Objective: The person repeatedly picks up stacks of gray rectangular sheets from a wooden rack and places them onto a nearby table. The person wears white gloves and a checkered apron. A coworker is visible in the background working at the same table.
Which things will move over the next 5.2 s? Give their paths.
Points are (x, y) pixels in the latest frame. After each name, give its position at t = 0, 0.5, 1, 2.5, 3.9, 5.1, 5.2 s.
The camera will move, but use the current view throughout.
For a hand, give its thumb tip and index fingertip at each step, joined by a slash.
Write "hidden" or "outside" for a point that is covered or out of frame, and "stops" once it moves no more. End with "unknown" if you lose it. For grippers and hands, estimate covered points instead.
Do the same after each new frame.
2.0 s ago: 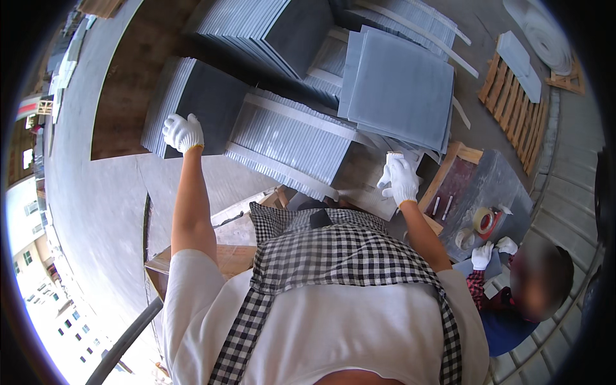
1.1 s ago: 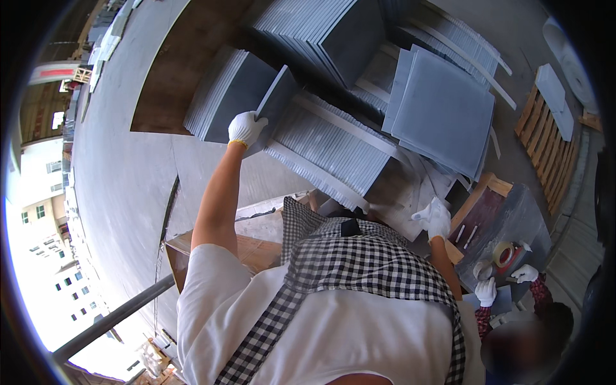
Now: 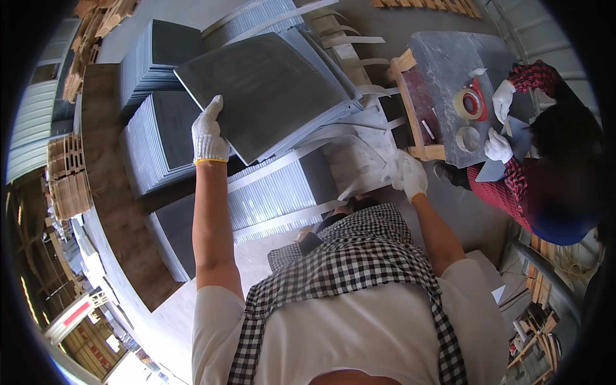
gray square tile: (262, 94) (268, 96) (274, 98) (271, 99) (272, 93) stops
small whitish sanding block: hidden hidden (358, 94) (283, 30) (226, 129) hidden hidden
left hand: (216, 98)/(221, 100) (225, 115)/(233, 123) (238, 119)/(239, 137) (240, 119)/(241, 133) (276, 219)/(284, 222) (187, 245)/(182, 256) (187, 244)/(182, 255)
right hand: (405, 161)/(406, 154) (396, 130)/(396, 123) (360, 119)/(363, 98) (271, 54)/(276, 40) (236, 157)/(231, 144) (366, 119)/(368, 107) (363, 126)/(365, 113)

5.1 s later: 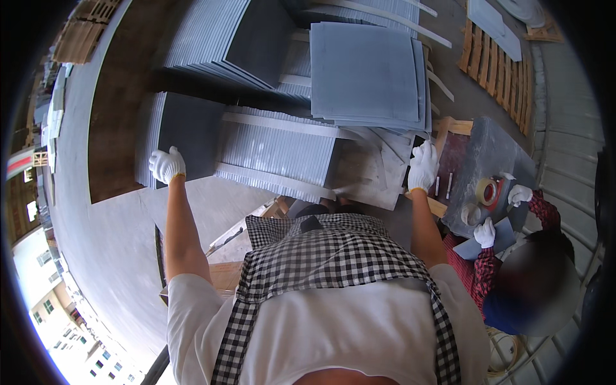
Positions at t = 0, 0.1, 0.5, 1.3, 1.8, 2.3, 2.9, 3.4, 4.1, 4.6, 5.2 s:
gray square tile: (191, 135) (191, 135) (192, 138) (203, 138) (207, 140) (207, 137) (208, 141) (240, 124) (379, 57) (362, 66) (365, 65)
small whitish sanding block: hidden hidden hidden (356, 105) (347, 108) (331, 108) hidden hidden hidden hidden (346, 74)
left hand: (172, 148)/(158, 156) (172, 147)/(159, 155) (173, 147)/(164, 157) (194, 148)/(185, 156) (201, 148)/(193, 153) (200, 149)/(193, 153) (201, 150)/(193, 156) (200, 135)/(200, 142) (348, 33)/(345, 37) (318, 65)/(307, 80) (316, 73)/(298, 71)
right hand: (418, 148)/(424, 141) (412, 152)/(419, 143) (356, 137)/(361, 125) (342, 115)/(345, 109) (328, 121)/(332, 117) (319, 122)/(321, 116) (371, 146)/(372, 139) (396, 157)/(398, 151) (411, 181)/(418, 177) (412, 118)/(419, 111) (340, 100)/(345, 85)

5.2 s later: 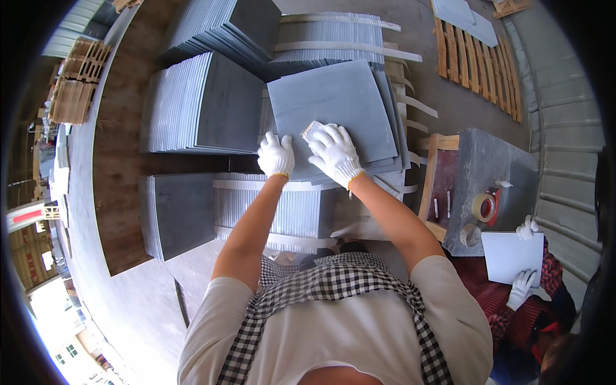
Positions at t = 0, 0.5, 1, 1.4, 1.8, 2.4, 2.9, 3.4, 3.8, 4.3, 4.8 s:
small whitish sanding block: (314, 132) (309, 66) (354, 56) (379, 116) (364, 64) (272, 123) (372, 121) hidden hidden hidden hidden
left hand: (287, 135)/(270, 135) (292, 142)/(285, 151) (295, 142)/(287, 149) (296, 140)/(288, 150) (299, 138)/(291, 149) (275, 147)/(278, 148) (265, 221)/(272, 224) (175, 236)/(165, 241) (177, 226)/(162, 232) (171, 225)/(165, 233) (167, 226)/(166, 232)
right hand: (312, 160)/(315, 144) (297, 85)/(305, 66) (349, 72)/(350, 57) (373, 135)/(374, 115) (358, 78)/(361, 63) (277, 142)/(271, 128) (363, 141)/(365, 123) (393, 151)/(399, 136) (400, 179)/(404, 167) (391, 189)/(394, 178) (384, 193)/(387, 182)

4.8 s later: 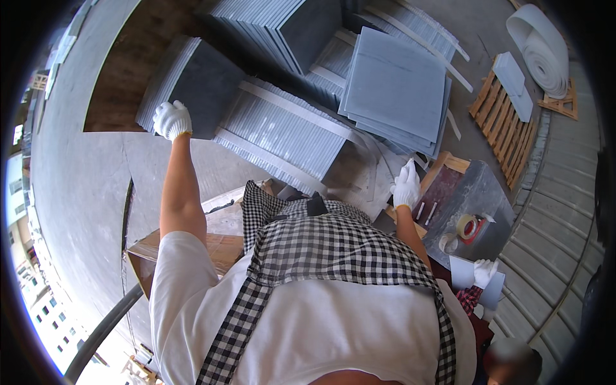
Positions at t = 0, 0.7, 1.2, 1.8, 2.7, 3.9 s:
gray square tile: (208, 90) (212, 88) (220, 99) (246, 115) (403, 84) (390, 85)
left hand: (175, 101)/(168, 108) (181, 102)/(172, 108) (209, 112)/(198, 116) (210, 112)/(205, 113) (385, 62)/(383, 64) (360, 64)/(338, 67)
right hand: (405, 168)/(408, 161) (397, 166)/(401, 160) (399, 178)/(406, 172) (398, 190)/(403, 188) (408, 213)/(413, 211) (411, 119)/(421, 107)

